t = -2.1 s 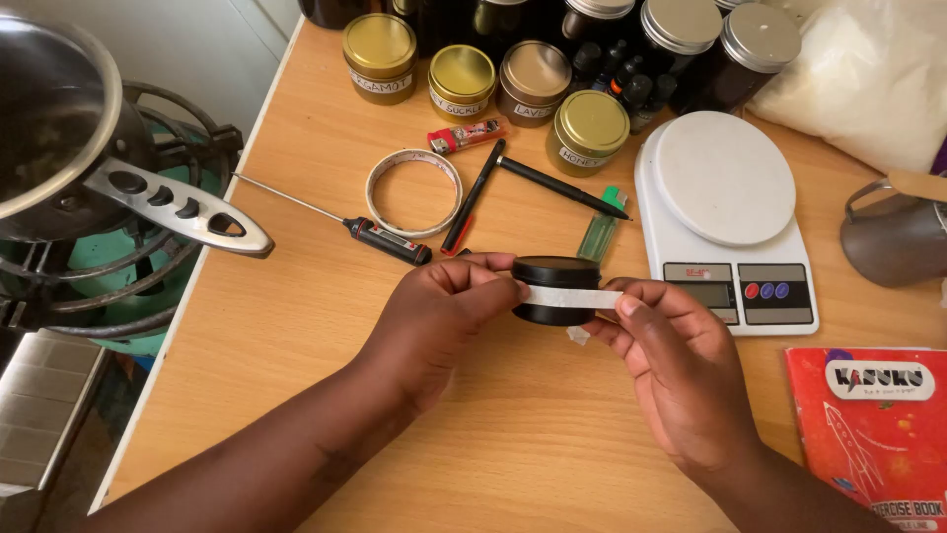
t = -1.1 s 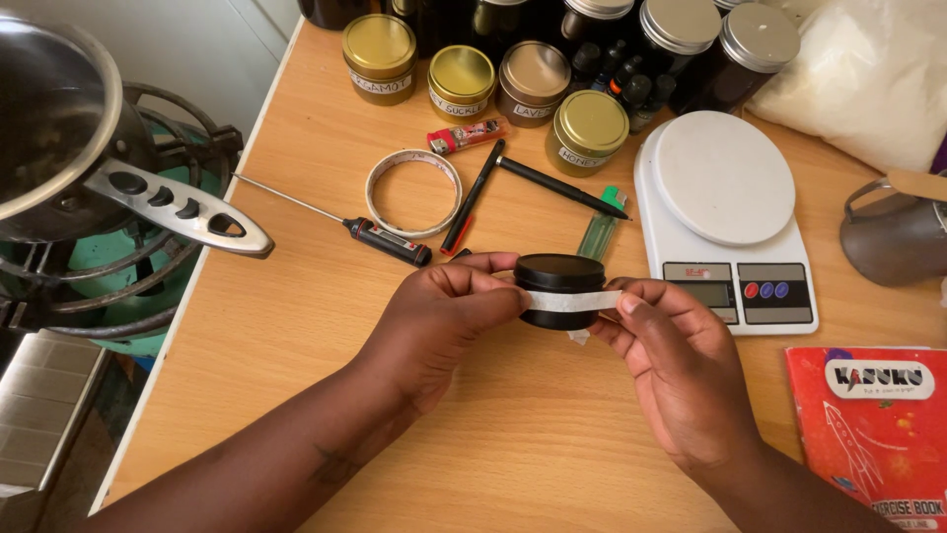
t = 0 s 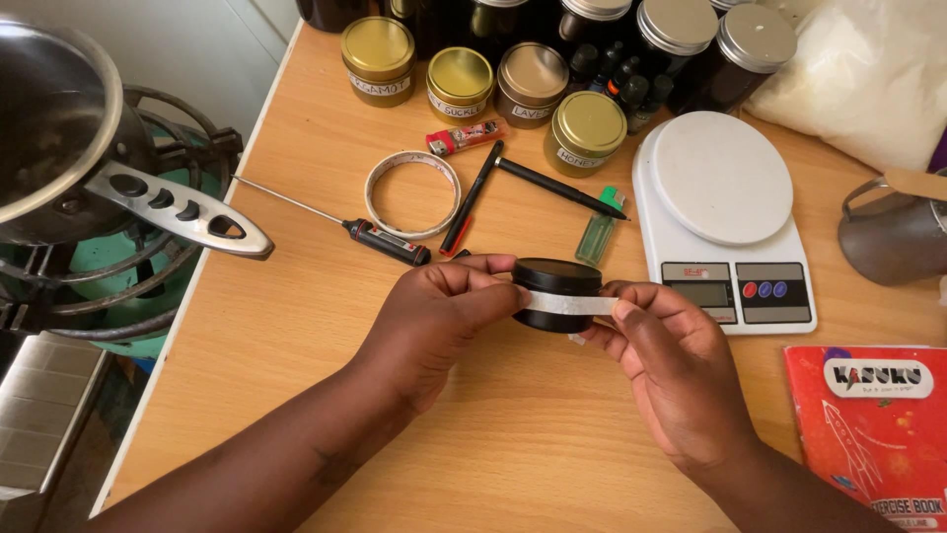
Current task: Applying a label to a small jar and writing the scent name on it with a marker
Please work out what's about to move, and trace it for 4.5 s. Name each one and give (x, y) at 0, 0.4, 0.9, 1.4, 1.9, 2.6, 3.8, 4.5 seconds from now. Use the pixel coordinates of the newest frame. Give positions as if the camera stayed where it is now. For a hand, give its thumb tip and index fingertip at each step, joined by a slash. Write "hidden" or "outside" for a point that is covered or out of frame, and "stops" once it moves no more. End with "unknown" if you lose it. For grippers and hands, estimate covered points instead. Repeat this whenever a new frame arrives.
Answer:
white tape label strip: (568, 305) (571, 303) (577, 298) (580, 304) (575, 308) (572, 315) (569, 293) (555, 322)
left hand: (523, 294)/(510, 304) (524, 295)/(515, 298) (526, 293)/(518, 252) (542, 299)/(531, 256) (530, 300)/(537, 255) (535, 308)/(544, 262) (528, 309)/(537, 254) (546, 332)/(531, 273)
right hand: (619, 304)/(612, 314) (621, 304)/(611, 311) (635, 298)/(625, 308) (633, 298)/(622, 306) (625, 301)/(616, 308) (622, 310)/(627, 277) (616, 286)/(590, 264) (592, 319)/(581, 279)

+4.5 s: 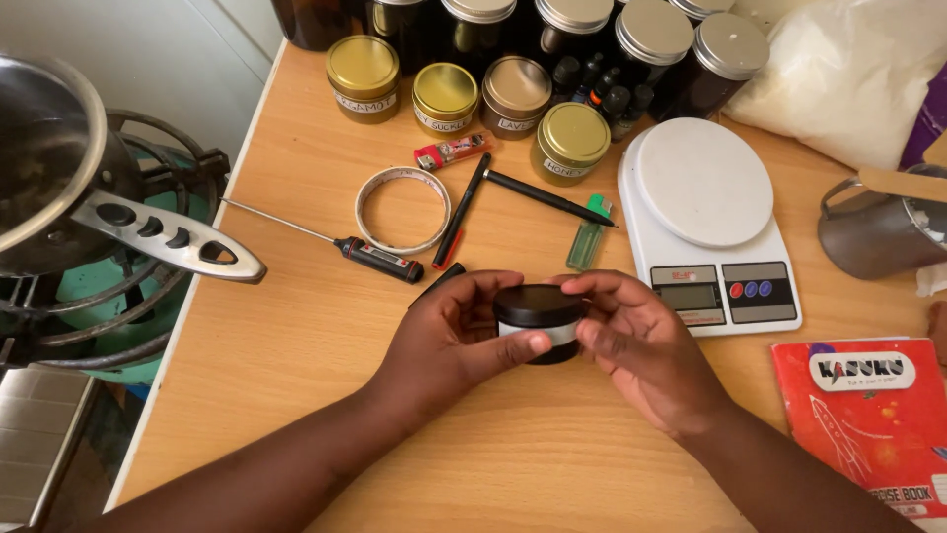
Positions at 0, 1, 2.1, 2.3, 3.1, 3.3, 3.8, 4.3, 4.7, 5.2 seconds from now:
small black tin jar: (539, 321) (550, 319) (549, 329) (549, 327) (553, 328) (552, 322) (502, 261) (508, 268) stops
white tape label strip: (547, 335) (555, 319) (555, 342) (554, 340) (558, 339) (556, 331) (504, 247) (510, 252) stops
left hand: (539, 346)/(522, 286) (537, 360)/(529, 287) (529, 359)/(536, 299) (526, 358)/(532, 299) (522, 341)/(534, 296) (502, 317)/(536, 282) (503, 304)/(470, 252) (511, 308)/(478, 262) stops
right hand: (583, 330)/(571, 290) (599, 305)/(577, 283) (577, 354)/(536, 285) (587, 350)/(545, 274) (595, 326)/(555, 281) (594, 322)/(567, 282) (574, 334)/(563, 328) (580, 338)/(573, 341) (624, 344)/(595, 347) (571, 347)/(569, 350)

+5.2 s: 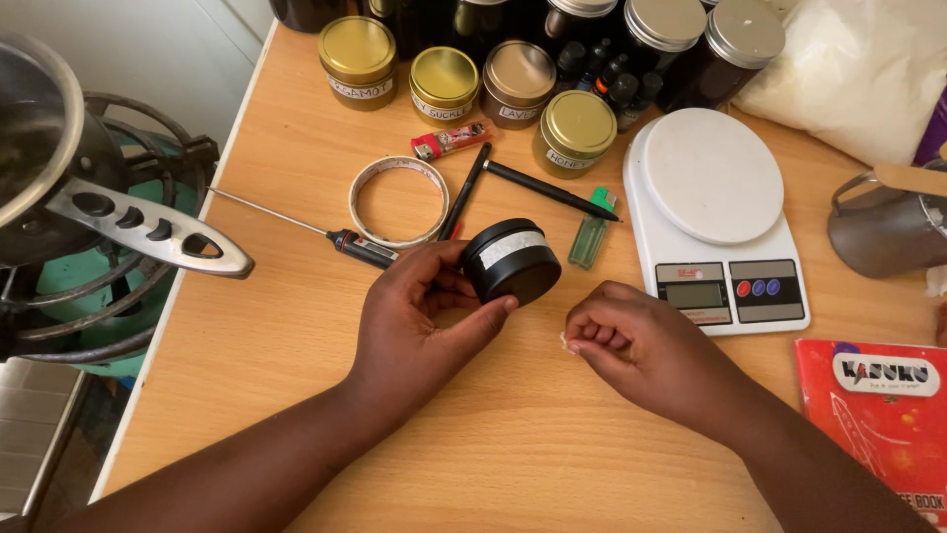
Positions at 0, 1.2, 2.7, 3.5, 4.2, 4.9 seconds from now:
small black tin jar: (511, 262) (512, 263) (513, 267) (512, 270) (513, 283) (538, 316)
white tape label strip: (512, 246) (513, 247) (514, 251) (514, 252) (518, 268) (542, 321)
small crumpled tape scrap: (567, 342) (567, 318) hidden hidden (597, 261) hidden
left hand: (511, 306)/(480, 255) (512, 307)/(481, 258) (513, 313)/(479, 257) (510, 314)/(479, 260) (511, 326)/(485, 269) (508, 350)/(518, 290)
right hand: (574, 344)/(571, 347) (572, 333)/(576, 334) (584, 303)/(556, 303) (573, 308)/(557, 303) (597, 264)/(599, 307) outside

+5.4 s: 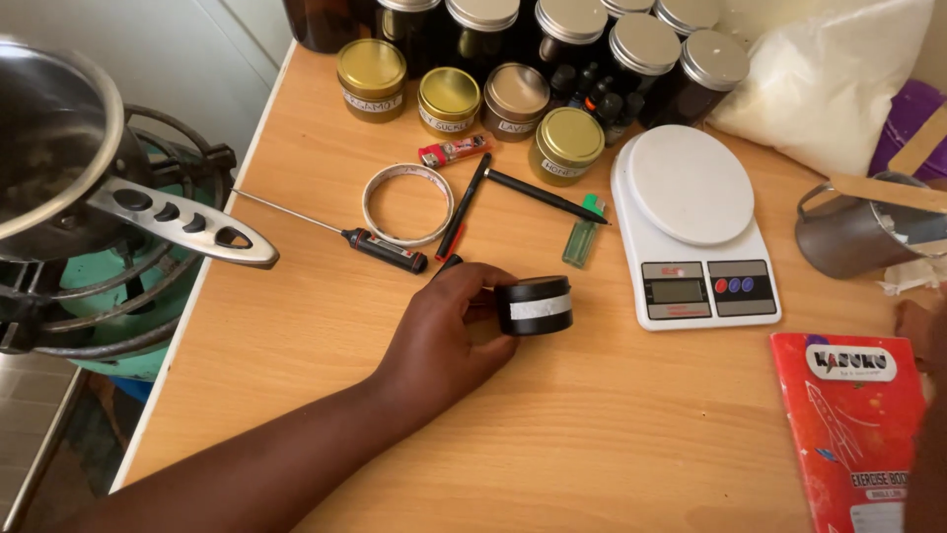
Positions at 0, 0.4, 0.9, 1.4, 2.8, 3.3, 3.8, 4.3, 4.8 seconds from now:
small black tin jar: (534, 305) (534, 310) (534, 309) (537, 309) (510, 283) stops
white tape label strip: (540, 308) (542, 311) (543, 310) (544, 310) (529, 285) (531, 280) (535, 292) stops
black marker pen: (546, 197) (542, 196) (665, 173) (884, 347) (655, 286) (649, 285) stops
left hand: (510, 338)/(513, 285) (508, 339)/(516, 294) (507, 339)/(518, 294) (511, 336)/(520, 287) (505, 312)/(502, 266) (514, 319)/(509, 255) (517, 322)/(514, 263) stops

